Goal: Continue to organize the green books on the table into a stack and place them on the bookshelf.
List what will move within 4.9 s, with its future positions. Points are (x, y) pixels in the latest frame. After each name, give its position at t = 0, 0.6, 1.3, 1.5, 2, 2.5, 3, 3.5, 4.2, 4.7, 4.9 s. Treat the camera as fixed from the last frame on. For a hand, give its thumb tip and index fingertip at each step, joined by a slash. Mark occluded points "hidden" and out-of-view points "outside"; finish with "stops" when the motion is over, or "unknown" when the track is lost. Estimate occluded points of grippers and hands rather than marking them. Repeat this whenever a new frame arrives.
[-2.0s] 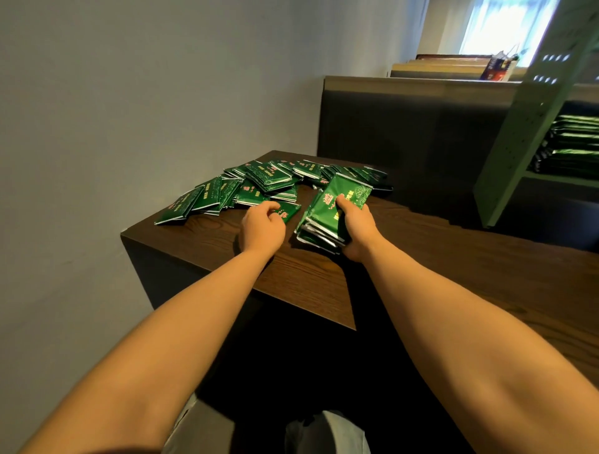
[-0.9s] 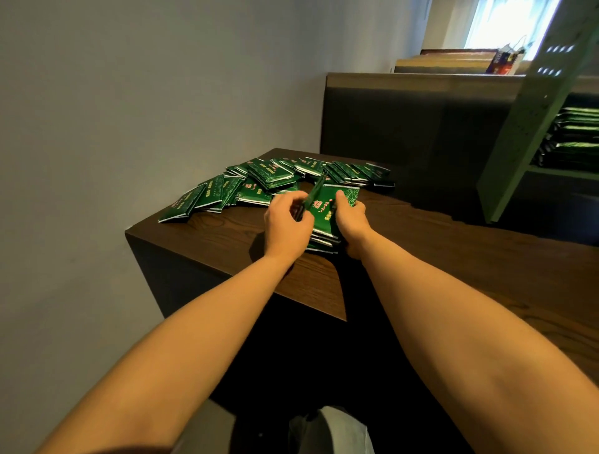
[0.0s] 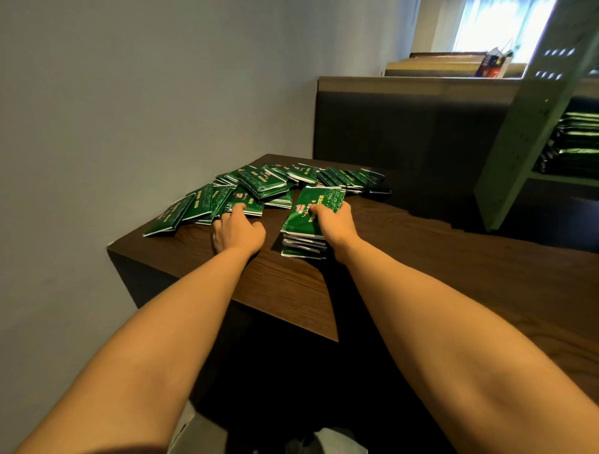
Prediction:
stack of green packets: (310, 221) (311, 223) (317, 221) (328, 221) (317, 216) (309, 217) (272, 225) (272, 228) (280, 233) (294, 232) (290, 234)
green packet: (245, 203) (246, 203) (251, 220) (282, 217) (258, 226) (283, 241) hidden hidden hidden hidden hidden
green packet: (168, 216) (168, 216) (168, 216) (168, 216) (168, 216) (168, 216) (168, 216) (171, 213) (243, 200) (286, 213) hidden
left hand: (255, 222)/(242, 205) (246, 206)/(239, 204) (243, 226)/(232, 214) (268, 228)/(263, 214) (245, 236)/(246, 217) (265, 229)/(272, 215) (199, 231)/(194, 219) (195, 231)/(181, 223) (229, 213)/(229, 188) (277, 232)/(291, 227) (270, 230)/(265, 220)
right hand: (308, 206)/(324, 206) (310, 205)/(322, 211) (308, 202)/(316, 217) (315, 207)/(325, 217) (313, 204)/(304, 209) (312, 200)/(293, 207) (262, 212)/(278, 214) (262, 214)/(281, 219) (273, 214)/(304, 216) (307, 187)/(296, 209) (276, 214)/(290, 225)

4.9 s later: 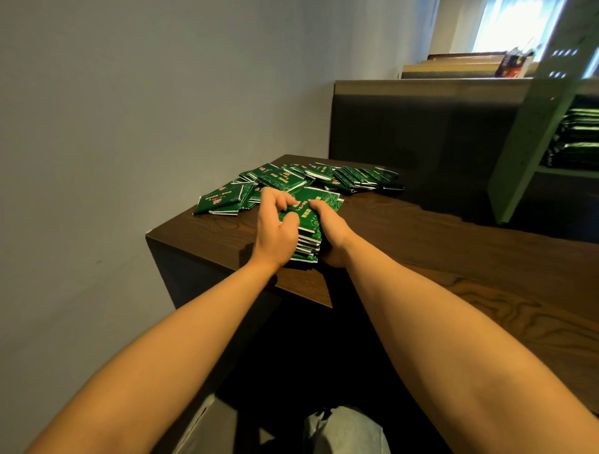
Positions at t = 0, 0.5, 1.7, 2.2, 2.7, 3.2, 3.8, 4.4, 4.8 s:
stack of green packets: (308, 225) (293, 215) (331, 230) (411, 242) (412, 249) (411, 246) (436, 223) (450, 236) (451, 238)
green packet: (221, 197) (225, 193) (292, 200) (388, 201) (423, 213) (414, 221) hidden hidden hidden
left hand: (291, 217)/(287, 208) (244, 207)/(229, 195) (282, 204)/(287, 185) (363, 201)/(379, 195) (384, 220)/(406, 213) (409, 207)/(383, 214) (438, 218)/(427, 214) (437, 247)/(437, 211) (447, 253)/(434, 205)
right hand: (296, 205)/(307, 217) (295, 193)/(313, 202) (327, 207)/(332, 220) (415, 223)/(403, 240) (446, 201)/(397, 228) (419, 223)/(397, 235) (441, 225)/(433, 214) (460, 261)/(453, 210) (460, 267)/(447, 215)

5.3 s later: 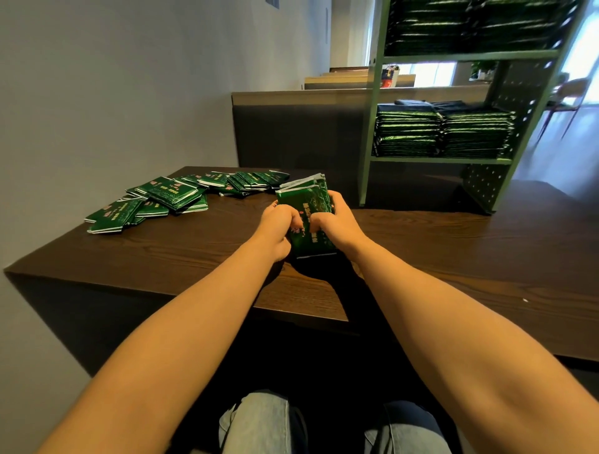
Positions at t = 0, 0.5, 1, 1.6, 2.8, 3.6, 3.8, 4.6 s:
stack of green packets: (307, 215) (318, 220) (320, 236) (319, 210) (294, 178) outside outside outside
left hand: (303, 231)/(302, 210) (305, 224)/(288, 169) (304, 249)/(306, 216) (299, 203)/(278, 175) (287, 180)/(282, 193) outside outside outside
right hand: (313, 227)/(318, 200) (318, 222)/(323, 196) (322, 249)/(322, 219) (314, 213)/(330, 206) (296, 167)/(290, 177) outside outside outside

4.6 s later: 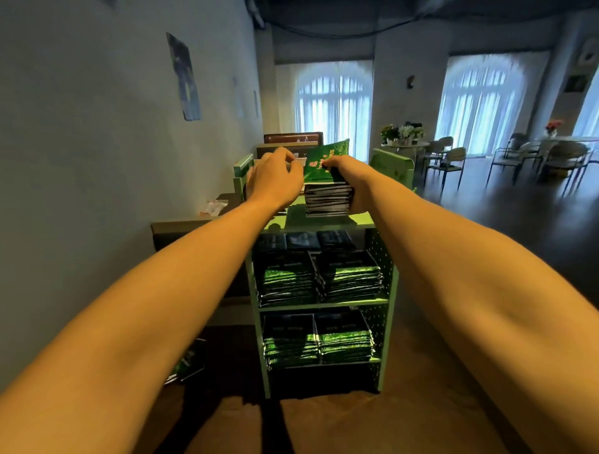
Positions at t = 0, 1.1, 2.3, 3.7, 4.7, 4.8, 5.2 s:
stack of green packets: (327, 180) (303, 184) (310, 184) hidden hidden hidden hidden
left hand: (296, 161)/(296, 163) (299, 194)/(285, 166) (303, 167)/(302, 160) outside (172, 404)/(163, 383) (170, 409)/(164, 389) (164, 406)/(144, 404)
right hand: (321, 164)/(323, 180) (307, 173)/(301, 181) (327, 162)/(322, 171) (183, 447)/(192, 434) (194, 399)/(198, 397) (194, 400)/(199, 395) (190, 399)/(200, 388)

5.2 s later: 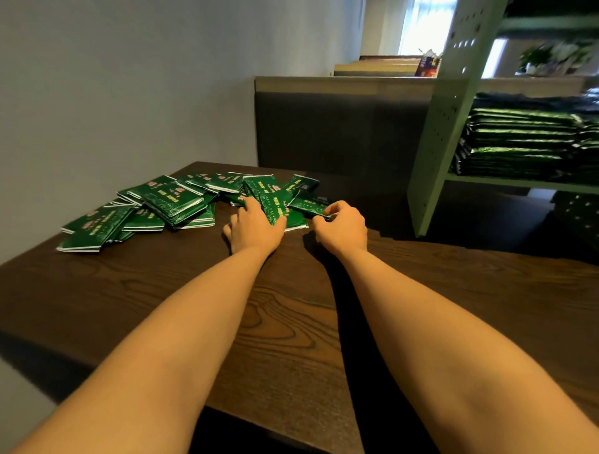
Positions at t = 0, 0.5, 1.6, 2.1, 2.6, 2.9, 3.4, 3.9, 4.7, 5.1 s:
stack of green packets: (311, 205) (310, 215) (376, 214) (362, 213) (352, 221) (339, 228) (320, 219) (318, 218) (321, 218) (324, 214)
green packet: (269, 198) (273, 209) (320, 219) (326, 228) (314, 236) (309, 232) hidden hidden hidden hidden
green packet: hidden hidden (267, 191) (267, 191) (267, 191) (267, 191) (267, 191) (268, 189) (282, 203) (288, 203)
left hand: (282, 214)/(259, 208) (254, 212)/(253, 201) (320, 232)/(315, 228) (331, 238)/(312, 216) (324, 253)/(311, 220) (295, 221)/(305, 215) (291, 213)/(296, 205) (285, 217)/(274, 194) (279, 211)/(256, 213) (267, 203)/(264, 197)
right hand: (315, 215)/(324, 210) (310, 206)/(310, 223) (367, 207)/(360, 211) (361, 212)/(359, 212) (354, 219)/(354, 219) (337, 224)/(343, 229) (321, 215)/(322, 214) (323, 210)/(329, 202) (325, 210)/(334, 203) (329, 209)/(328, 208)

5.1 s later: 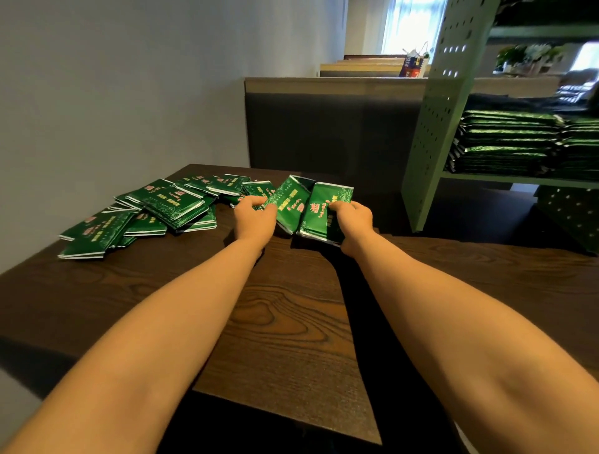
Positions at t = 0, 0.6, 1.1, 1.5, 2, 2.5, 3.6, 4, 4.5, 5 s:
stack of green packets: (325, 213) (319, 206) (321, 213) (321, 212) (319, 215) (309, 231) (309, 226) (312, 223) (295, 216) (262, 229)
green packet: (258, 190) (258, 190) (258, 190) (267, 197) (265, 207) (289, 196) hidden hidden hidden hidden
green packet: hidden hidden hidden hidden (228, 207) (228, 207) (248, 215) (266, 220) (270, 234) hidden
left hand: (270, 204)/(266, 198) (290, 208)/(292, 220) (274, 214)/(265, 196) (265, 208)/(262, 204) (251, 215)/(241, 207) (283, 210)/(285, 193) (267, 225)/(256, 221) (257, 226)/(253, 213) (254, 216)/(263, 201) (199, 226)/(188, 203)
right hand: (329, 209)/(329, 207) (318, 204)/(322, 201) (318, 208)/(326, 202) (319, 208)/(324, 203) (316, 210)/(323, 204) (317, 223)/(315, 222) (311, 219)/(309, 214) (311, 219)/(311, 221) (293, 211)/(282, 212) (261, 224)/(263, 220)

